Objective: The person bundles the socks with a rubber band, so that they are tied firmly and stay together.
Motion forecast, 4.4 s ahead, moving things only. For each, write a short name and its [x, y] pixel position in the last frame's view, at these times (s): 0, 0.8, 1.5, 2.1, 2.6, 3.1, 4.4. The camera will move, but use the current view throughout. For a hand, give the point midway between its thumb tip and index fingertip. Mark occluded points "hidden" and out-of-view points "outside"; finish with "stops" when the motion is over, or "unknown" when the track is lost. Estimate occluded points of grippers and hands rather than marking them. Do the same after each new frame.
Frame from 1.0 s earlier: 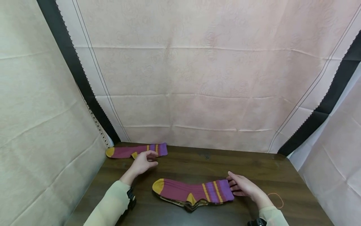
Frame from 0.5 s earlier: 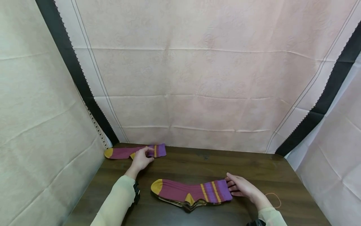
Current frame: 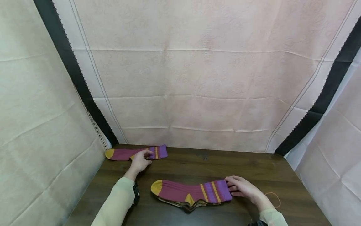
maroon and purple sock with yellow toe: [134, 153] [150, 157] [161, 160] [161, 160] [161, 160] [169, 163] [168, 163]
left hand: [151, 157] [167, 162] [180, 168] [180, 168] [179, 166] [162, 157] [140, 156]
right hand: [225, 179] [222, 176] [204, 165] [196, 166] [194, 168] stops

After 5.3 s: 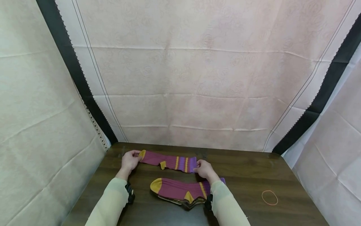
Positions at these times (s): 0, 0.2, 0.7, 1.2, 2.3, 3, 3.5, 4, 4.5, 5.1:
maroon and purple sock with yellow toe: [168, 161] [168, 161] [168, 162] [175, 162] [189, 175] [191, 185] [192, 187] [190, 189] stops
stack of colorful socks: [188, 193] [188, 193] [188, 193] [188, 193] [188, 193] [188, 193] [188, 193] [188, 193] [188, 193] [197, 202]
left hand: [140, 155] [139, 155] [139, 154] [144, 151] [153, 166] [156, 175] [156, 176] [155, 182] [154, 183] [156, 178]
right hand: [193, 168] [193, 167] [194, 165] [202, 159] [222, 168] [226, 177] [228, 179] [223, 188] [223, 182] [218, 185]

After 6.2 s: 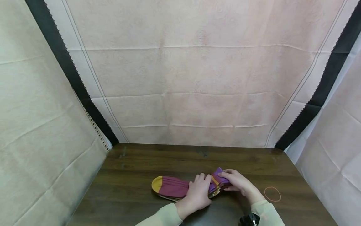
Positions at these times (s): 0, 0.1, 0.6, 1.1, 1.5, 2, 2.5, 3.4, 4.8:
maroon and purple sock with yellow toe: [184, 188] [184, 188] [179, 185] [178, 185] [178, 185] [178, 184] [178, 184] [177, 184] [174, 183]
stack of colorful socks: [214, 193] [214, 193] [210, 187] [209, 185] [209, 185] [208, 185] [209, 185] [208, 184] [197, 190]
orange rubber band: [272, 194] [272, 194] [272, 194] [268, 193] [265, 193] [267, 190] [253, 181] [232, 182] [211, 181]
left hand: [210, 192] [208, 191] [205, 187] [205, 186] [206, 185] [205, 185] [206, 185] [205, 185] [206, 176]
right hand: [218, 174] [218, 174] [220, 174] [246, 179] [264, 193] [266, 198] [256, 176] [231, 179] [212, 180]

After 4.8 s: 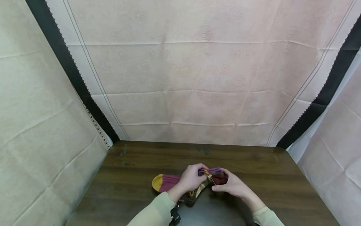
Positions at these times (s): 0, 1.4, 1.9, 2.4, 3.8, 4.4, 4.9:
stack of colorful socks: [199, 190] [197, 185] [199, 187] [198, 191] [196, 199] stops
orange rubber band: [213, 180] [203, 166] [210, 170] [212, 176] [217, 186] hidden hidden
left hand: [207, 174] [195, 164] [199, 167] [202, 172] [216, 188] [215, 185] [218, 185]
right hand: [214, 178] [214, 166] [221, 167] [221, 167] [215, 179] [214, 185] [213, 186]

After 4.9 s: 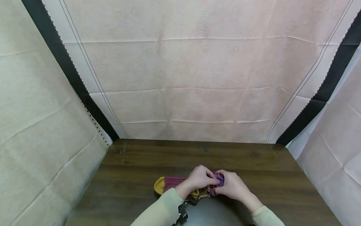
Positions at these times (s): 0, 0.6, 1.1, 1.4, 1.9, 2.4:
left hand: [217, 183] [210, 175] [208, 175] [206, 173] [208, 174] [210, 179]
right hand: [213, 184] [214, 179] [215, 181] [214, 180] [212, 180] [217, 177]

